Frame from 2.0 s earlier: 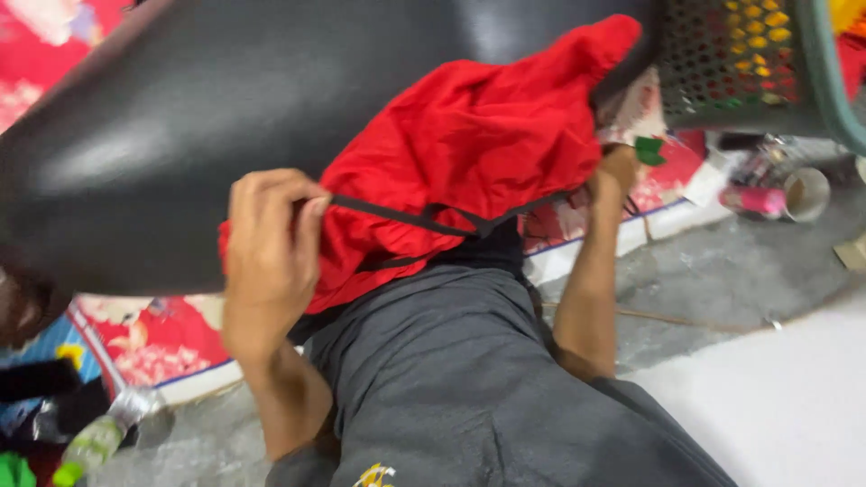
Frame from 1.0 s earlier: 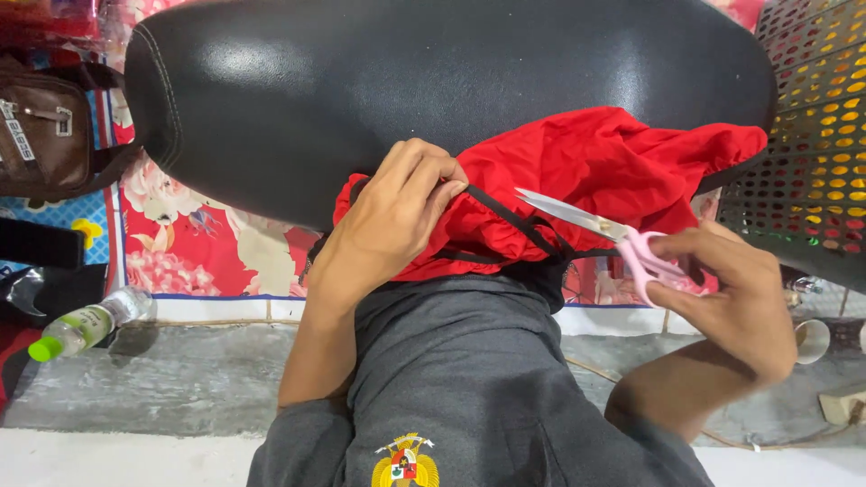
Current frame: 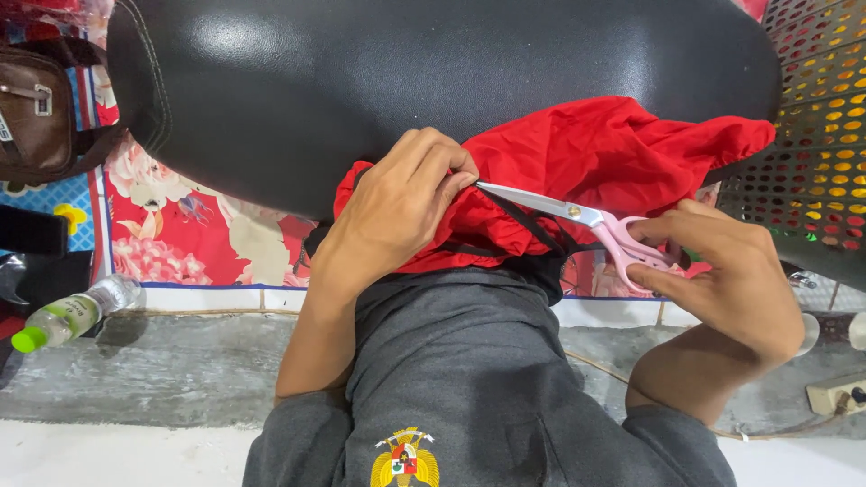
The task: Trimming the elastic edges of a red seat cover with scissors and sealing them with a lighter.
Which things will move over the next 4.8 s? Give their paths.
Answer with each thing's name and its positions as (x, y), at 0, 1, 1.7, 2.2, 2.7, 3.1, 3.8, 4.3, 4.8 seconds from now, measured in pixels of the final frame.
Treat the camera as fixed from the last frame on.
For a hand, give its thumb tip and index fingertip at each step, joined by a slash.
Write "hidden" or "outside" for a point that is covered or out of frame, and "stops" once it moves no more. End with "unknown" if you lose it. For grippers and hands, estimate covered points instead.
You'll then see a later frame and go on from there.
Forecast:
pink-handled scissors: (589, 219) (589, 218) (589, 217) (589, 216) (636, 205) (620, 224) (612, 223) (602, 229) (590, 235)
left hand: (468, 170)/(461, 178) (469, 170)/(462, 181) (468, 170)/(461, 180) (466, 166)/(462, 179) (360, 164)/(366, 188) (215, 165)/(200, 156) (461, 206)/(453, 195) (463, 211)/(459, 198) (464, 204)/(460, 184)
right hand: (628, 269)/(634, 238) (628, 269)/(633, 239) (638, 272)/(635, 234) (634, 266)/(632, 232) (674, 265)/(682, 237) (653, 279)/(660, 251) (638, 278)/(653, 251) (633, 277)/(647, 249) (619, 272)/(634, 247)

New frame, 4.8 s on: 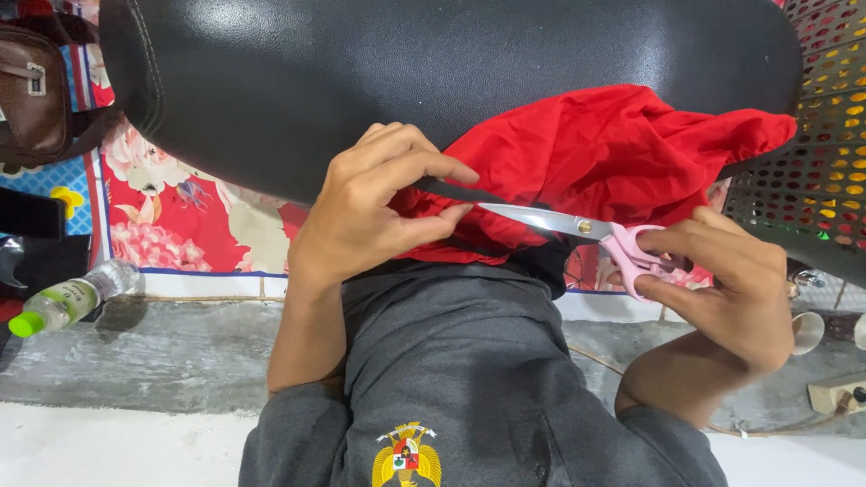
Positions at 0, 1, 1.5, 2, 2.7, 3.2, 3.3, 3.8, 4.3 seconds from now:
pink-handled scissors: (599, 231) (585, 228) (581, 228) (583, 227) (599, 224) (582, 230) stops
right hand: (628, 270)/(645, 246) (609, 280)/(620, 242) (607, 279)/(620, 244) (608, 273)/(625, 245) (618, 275)/(633, 247) (611, 284)/(623, 248) stops

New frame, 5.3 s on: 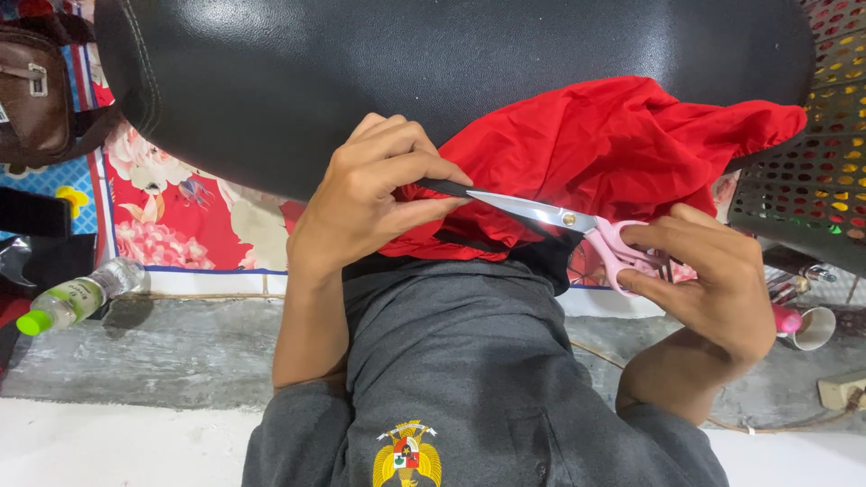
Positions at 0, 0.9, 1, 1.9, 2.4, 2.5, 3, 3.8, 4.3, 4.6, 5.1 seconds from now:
red seat cover with black elastic edge: (571, 160) (570, 160) (570, 160) (570, 161) (571, 157) (564, 163) (574, 167) (579, 166) (623, 145) (610, 141) (609, 131)
pink-handled scissors: (585, 223) (592, 228) (591, 228) (588, 224) (631, 217) (694, 224) (815, 277) (820, 319) (563, 163) (552, 154) (579, 167)
left hand: (467, 200)/(462, 182) (465, 198)/(460, 180) (465, 197)/(460, 180) (465, 197)/(460, 183) (461, 195)/(457, 180) (457, 191)/(454, 181) (452, 178)/(442, 191) (410, 158)/(397, 202) (412, 163)/(421, 192) (472, 158)/(470, 161) (484, 174)/(491, 162)
right hand: (611, 269)/(629, 242) (616, 278)/(632, 247) (616, 282)/(631, 246) (612, 271)/(630, 246) (647, 272)/(666, 239) (699, 268)/(724, 247) (802, 328)/(808, 317) (768, 312)/(800, 287) (482, 214)/(558, 198) (478, 174)/(531, 171) (486, 166)/(547, 160)

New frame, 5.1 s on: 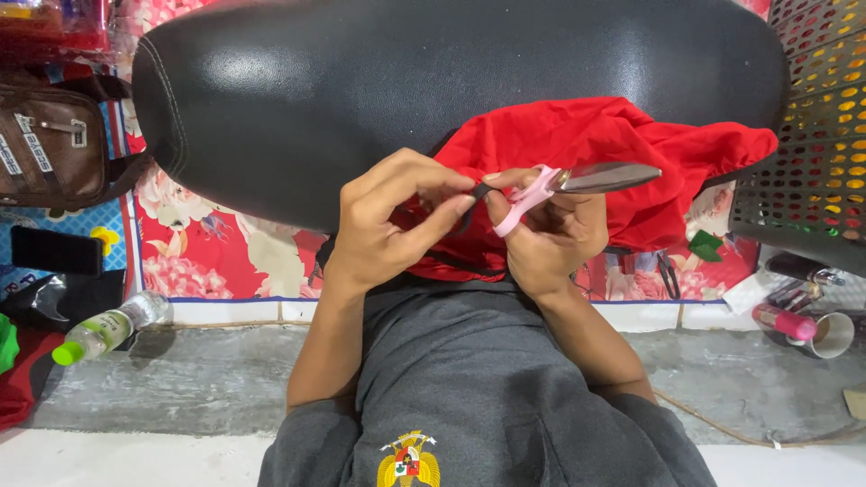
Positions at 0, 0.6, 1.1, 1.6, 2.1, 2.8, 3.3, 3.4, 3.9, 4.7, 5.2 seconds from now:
red seat cover with black elastic edge: (575, 149) (574, 149) (589, 160) (550, 202) (550, 203) (546, 168) (547, 164) (547, 164) (538, 191) (538, 191) (545, 185)
pink-handled scissors: (558, 183) (547, 183) (541, 172) (636, 173) (637, 172) (632, 174) (629, 169) (629, 169) (672, 160) (735, 231) (643, 193)
left hand: (468, 193)/(473, 182) (465, 191)/(464, 192) (455, 185)/(451, 187) (453, 190)/(449, 193) (454, 187)/(450, 193) (453, 187)/(449, 190) (450, 186)/(449, 192) (451, 189)/(447, 192) (365, 178)/(370, 175) (201, 186)/(195, 179) (438, 223)/(438, 220)
right hand: (473, 187)/(528, 178) (474, 191)/(524, 178) (472, 198)/(522, 180) (692, 234)/(697, 173) (730, 220)/(714, 163) (727, 222)/(709, 161) (727, 215)/(706, 153) (728, 214)/(709, 149) (786, 215)/(758, 148) (754, 292)/(756, 255) (593, 254)/(621, 226)

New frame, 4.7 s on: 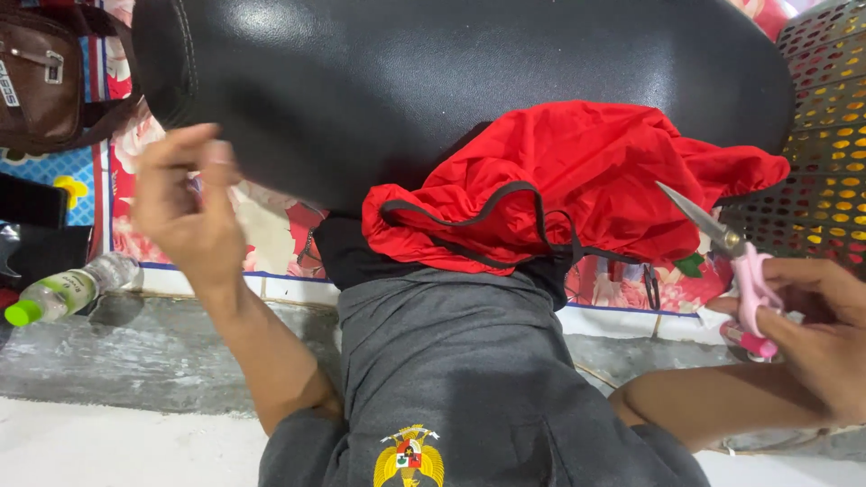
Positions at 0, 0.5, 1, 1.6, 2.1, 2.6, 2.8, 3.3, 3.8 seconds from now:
red seat cover with black elastic edge: (562, 187) (575, 185) (574, 167) (600, 172) (600, 177) (598, 176) (601, 172) (531, 198) (479, 206)
pink-handled scissors: (737, 250) (676, 204) (607, 178) (532, 150) (526, 138) (534, 139) (552, 138) (640, 124) (789, 246)
left hand: (212, 142)/(208, 133) (473, 211)/(473, 209) (457, 199)/(468, 215) (468, 205)/(472, 215) (485, 227)/(485, 205) (484, 219)/(485, 209) (489, 235)/(474, 199) (417, 175)/(417, 178) (269, 165)/(254, 179)
right hand: (748, 310)/(755, 275) (613, 259)/(646, 235) (521, 222)/(569, 207) (481, 214)/(513, 187) (492, 215)/(510, 191) (494, 214)/(514, 191) (499, 221)/(532, 192) (564, 190)/(602, 175) (744, 290)/(751, 286)

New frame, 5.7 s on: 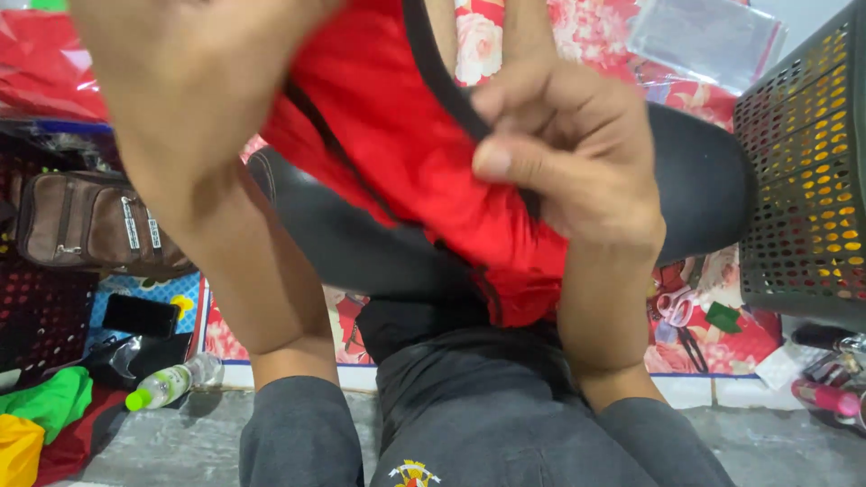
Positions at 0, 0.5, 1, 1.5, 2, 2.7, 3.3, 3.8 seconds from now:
red seat cover with black elastic edge: (413, 156) (504, 250) (514, 248) (519, 248) (514, 250) (513, 245) (516, 244) (511, 240)
left hand: (417, 7)/(386, 7) (463, 242)/(461, 241) (446, 251)/(442, 241) (427, 252)/(437, 273) (420, 254)/(430, 277) (453, 260)/(459, 246) (428, 262)/(424, 263) (451, 241)/(453, 236)
right hand: (478, 155)/(481, 106) (559, 255)/(557, 253) (578, 261)/(575, 262) (599, 270)/(595, 269) (602, 272)/(596, 269) (565, 271)/(569, 255) (631, 259)/(633, 284) (564, 237)/(576, 238)

